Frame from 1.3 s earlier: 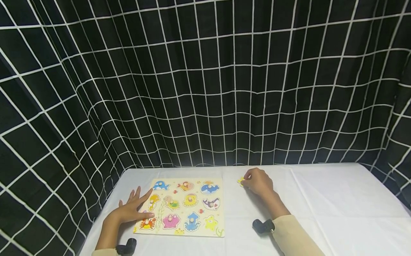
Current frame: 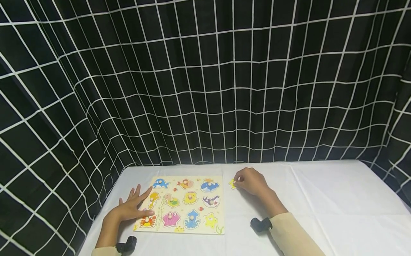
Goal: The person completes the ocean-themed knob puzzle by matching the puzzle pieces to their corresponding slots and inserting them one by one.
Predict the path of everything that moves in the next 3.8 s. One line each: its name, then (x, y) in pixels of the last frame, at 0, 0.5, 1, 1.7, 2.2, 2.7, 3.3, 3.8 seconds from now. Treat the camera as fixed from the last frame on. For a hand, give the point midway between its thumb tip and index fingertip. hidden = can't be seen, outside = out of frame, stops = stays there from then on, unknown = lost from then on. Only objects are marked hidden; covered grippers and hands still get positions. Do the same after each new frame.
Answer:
yellow starfish puzzle piece: (233, 183) (231, 174) (223, 184) (212, 206) (210, 219) stops
right hand: (241, 177) (239, 170) (232, 179) (223, 199) (220, 210) stops

